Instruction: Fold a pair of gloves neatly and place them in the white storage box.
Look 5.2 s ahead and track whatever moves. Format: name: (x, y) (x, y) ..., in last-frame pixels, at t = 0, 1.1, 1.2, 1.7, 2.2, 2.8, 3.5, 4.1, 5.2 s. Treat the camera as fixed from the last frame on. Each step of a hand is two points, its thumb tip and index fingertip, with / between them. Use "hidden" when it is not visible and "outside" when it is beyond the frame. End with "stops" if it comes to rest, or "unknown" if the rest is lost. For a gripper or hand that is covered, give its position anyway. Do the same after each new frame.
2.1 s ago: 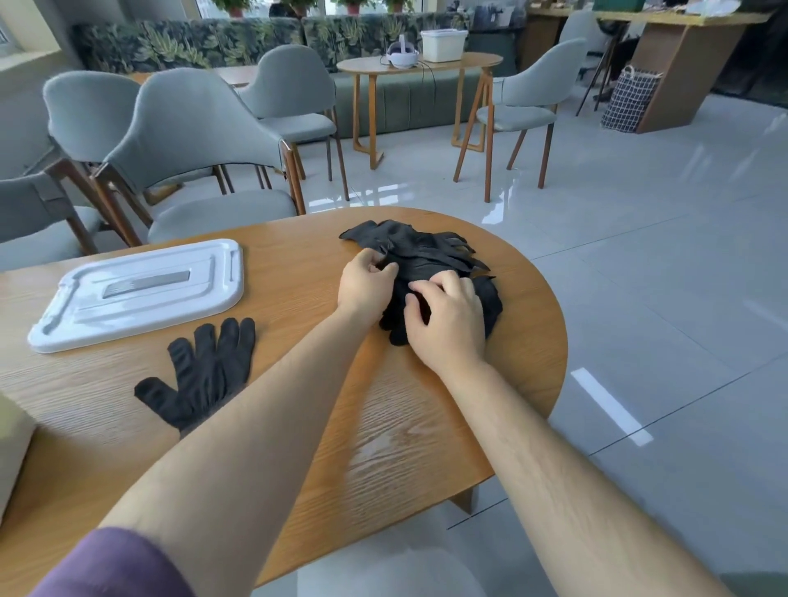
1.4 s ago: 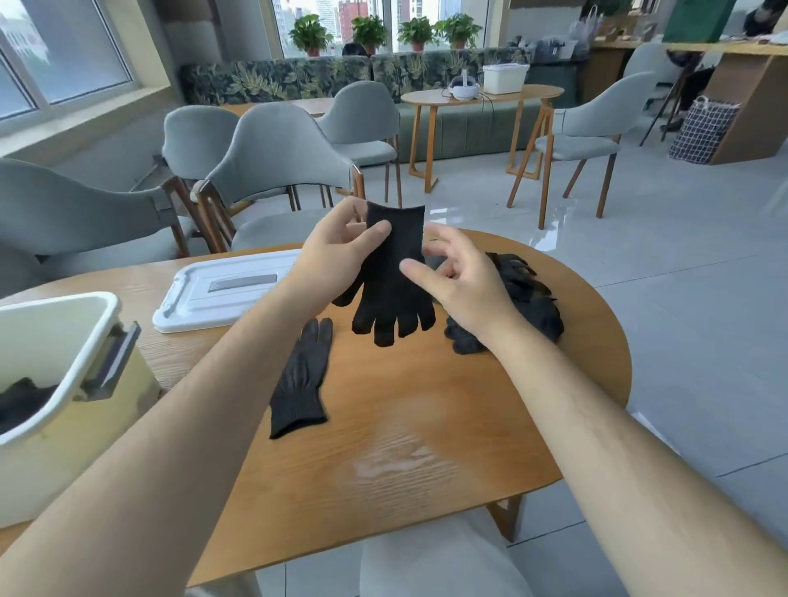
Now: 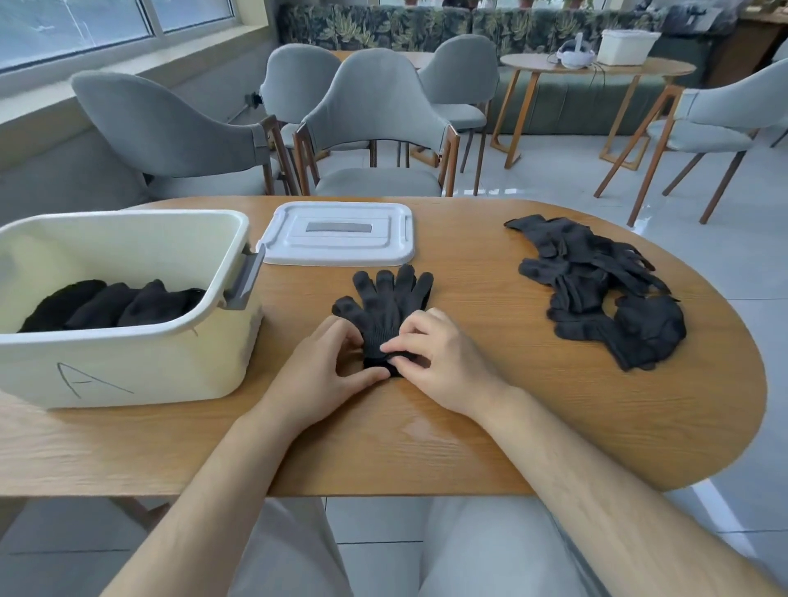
black knit glove: (385, 318) (381, 319) (378, 322) (386, 324) (387, 322) (396, 320) (402, 315) (399, 308) (392, 310)
left hand: (386, 375)/(359, 349) (379, 359)/(364, 342) (378, 358)/(362, 344) (377, 352)/(382, 329) (381, 337)/(382, 332) (395, 314)/(385, 292) (400, 316)/(394, 287) (416, 337)/(424, 323) (392, 364)/(389, 338)
right hand: (392, 353)/(383, 346) (368, 324)/(349, 313) (368, 314)/(351, 301) (356, 280)/(373, 278) (387, 266)/(387, 270) (384, 266)/(394, 270) (411, 272)/(417, 277) (432, 272)/(438, 277) (411, 348)/(403, 337)

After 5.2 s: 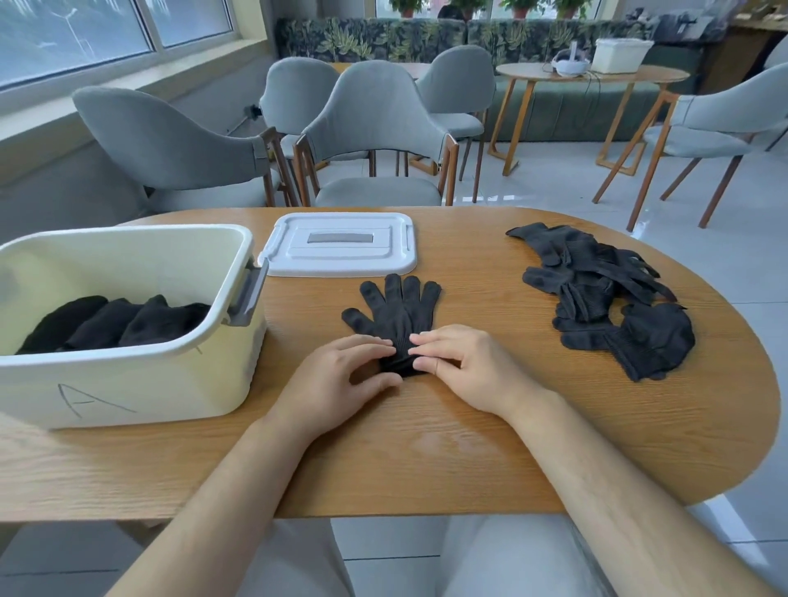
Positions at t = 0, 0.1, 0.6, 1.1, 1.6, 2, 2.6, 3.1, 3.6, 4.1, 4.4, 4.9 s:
black knit glove: hidden hidden (397, 333) (403, 327) (399, 329) (393, 332) (390, 328) (394, 323) (389, 316) (394, 311) (398, 286) (278, 219)
black knit glove: (398, 322) (399, 323) (397, 324) (403, 319) (399, 323) (393, 327) (390, 323) (394, 322) (389, 314) (396, 308) (402, 281) (276, 211)
left hand: (399, 378)/(395, 350) (402, 380)/(397, 353) (399, 366)/(391, 335) (392, 328)/(385, 318) (394, 365)/(388, 340) (384, 323)/(377, 315) (383, 350)/(391, 325) (383, 308)/(385, 298) (388, 329)/(388, 300) (394, 331)/(391, 297) (387, 311)/(366, 263) (226, 175)/(246, 185)
right hand: (417, 361)/(409, 349) (417, 368)/(410, 348) (418, 352)/(412, 328) (416, 331)/(414, 331) (417, 347)/(411, 337) (416, 320)/(415, 322) (408, 337)/(404, 324) (412, 306)/(410, 308) (415, 291)/(413, 304) (404, 302)/(411, 281) (417, 277)/(429, 246) (300, 212)/(289, 182)

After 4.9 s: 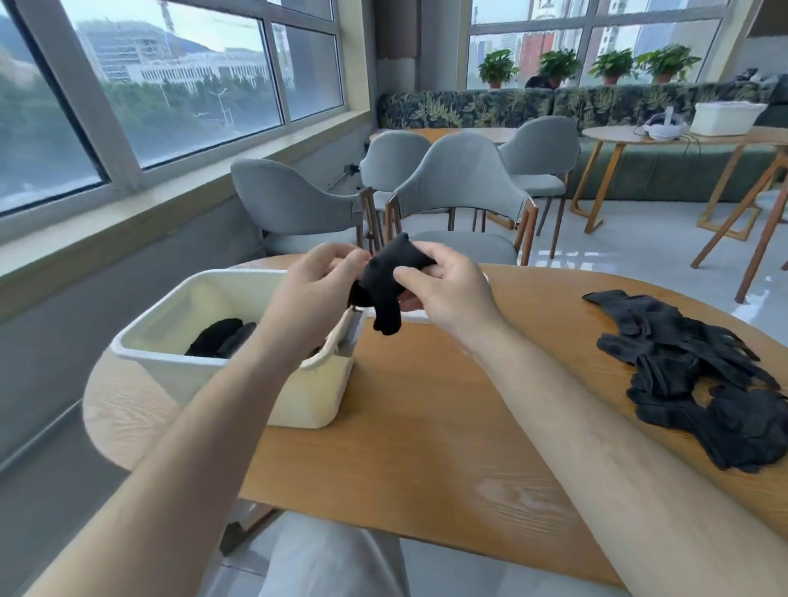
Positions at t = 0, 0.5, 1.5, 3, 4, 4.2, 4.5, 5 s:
black knit glove: (387, 278) (282, 281) (295, 348) hidden hidden hidden hidden hidden
black knit glove: (389, 275) (273, 277) (286, 343) (312, 344) stops
black knit glove: hidden hidden hidden hidden (674, 388) (674, 394) (670, 384) (663, 369)
left hand: (359, 248)/(370, 254) (265, 302)/(269, 257) (293, 359)/(286, 342) (498, 310)/(496, 328) (506, 362)/(502, 373) (534, 365)/(531, 375) (609, 369)/(608, 379) (584, 354)/(590, 353)
right hand: (404, 275)/(398, 250) (297, 271)/(288, 257) (312, 348)/(308, 352) (511, 300)/(507, 331) (636, 355)/(644, 350) (655, 368)/(673, 363) (701, 356)/(701, 353) (691, 344)/(681, 337)

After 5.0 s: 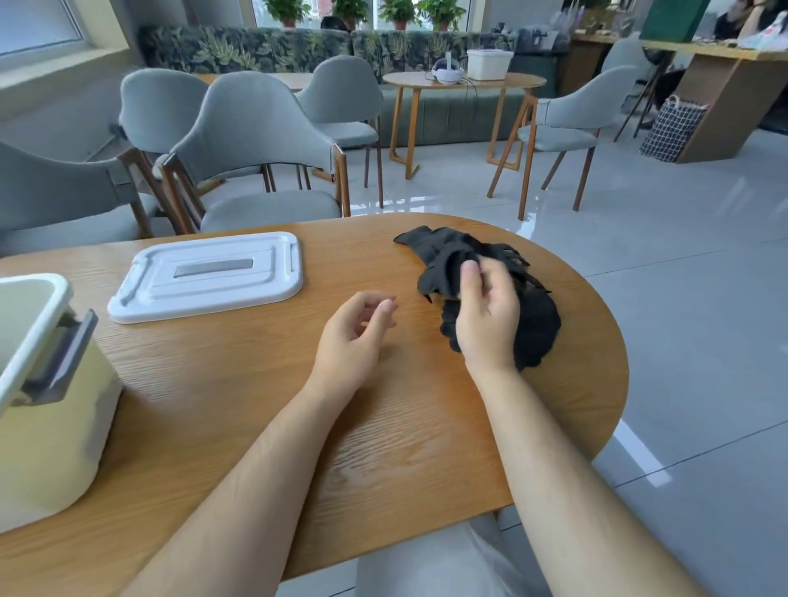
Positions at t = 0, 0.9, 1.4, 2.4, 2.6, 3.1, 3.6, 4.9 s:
black knit glove: (458, 295) (319, 352) (303, 331) (277, 381) (277, 383) (284, 388) stops
black knit glove: hidden (486, 254) (441, 301) (441, 301) (441, 301) (441, 301) (441, 301) (303, 333)
left hand: (386, 302)/(394, 298) (325, 368)/(310, 357) (279, 331)/(287, 346) (269, 373)/(268, 344) (271, 369)/(269, 338) (277, 378)/(269, 337) (331, 341)/(326, 310) (291, 307)/(281, 299)
right hand: (473, 267)/(465, 261) (449, 289)/(446, 298) (370, 313)/(377, 332) (286, 403)/(285, 384) (283, 400)/(286, 378) (289, 366)/(285, 330) (408, 327)/(416, 299) (320, 341)/(342, 330)

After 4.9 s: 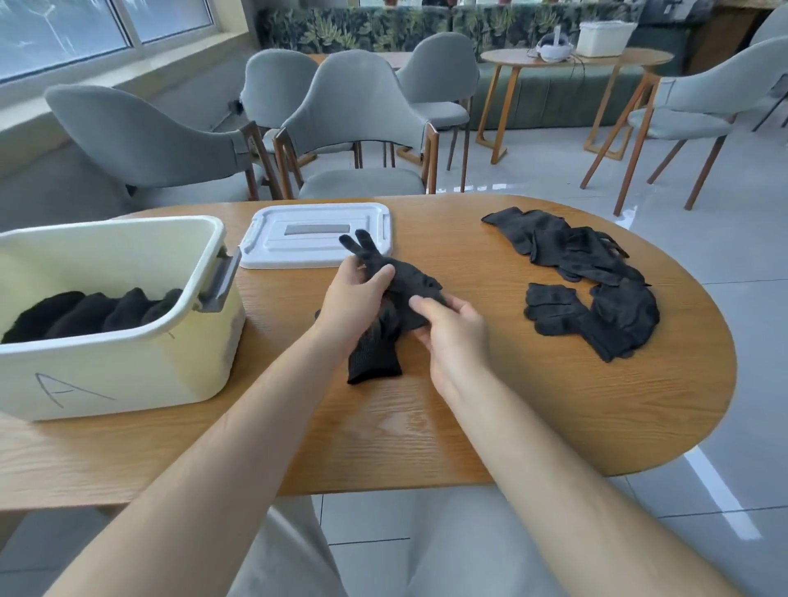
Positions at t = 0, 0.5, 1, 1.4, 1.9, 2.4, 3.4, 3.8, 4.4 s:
black knit glove: (404, 286) (360, 318) (354, 324) (356, 324) (364, 321) (355, 327) (370, 321) (374, 317) (376, 318)
left hand: (389, 266)/(379, 259) (356, 362)/(340, 330) (360, 373)/(336, 330) (360, 380)/(332, 332) (361, 377)/(366, 360) (362, 376)/(365, 358) (380, 350)/(366, 349) (379, 349)/(373, 328) (381, 346)/(369, 306)
right hand: (411, 299)/(431, 293) (366, 354)/(345, 332) (376, 363)/(371, 358) (374, 368)/(378, 373) (378, 305)/(384, 308) (317, 308)/(334, 308) (356, 276)/(368, 268) (363, 270)/(371, 269) (381, 276)/(389, 276)

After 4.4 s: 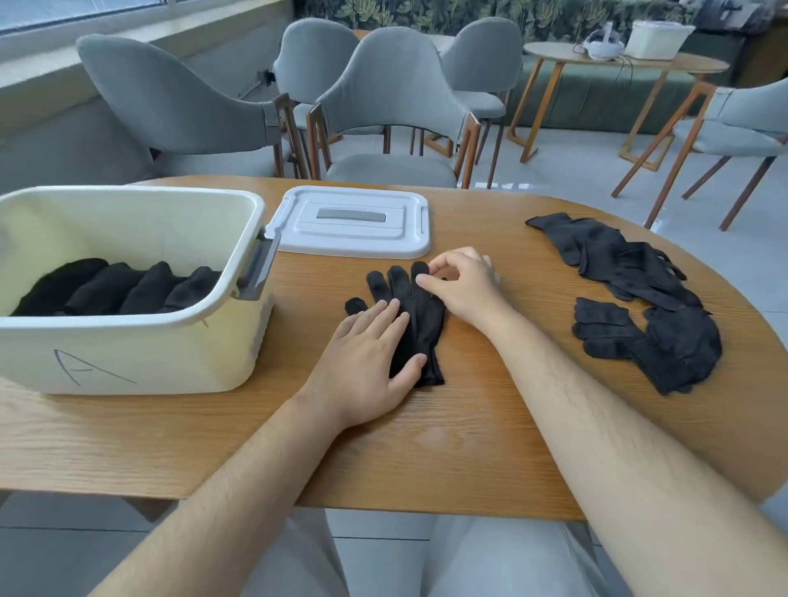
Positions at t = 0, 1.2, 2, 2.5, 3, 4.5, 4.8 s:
left hand: (420, 351)/(407, 305) (436, 366)/(442, 329) (404, 356)/(401, 350) (402, 348)/(405, 310) (397, 349)/(401, 308) (403, 350)/(391, 353) (402, 325)/(396, 294)
right hand: (420, 273)/(428, 274) (440, 259)/(455, 252) (433, 372)/(438, 343) (422, 341)/(408, 306) (381, 303)/(361, 291) (423, 339)/(419, 322) (420, 323)/(425, 304)

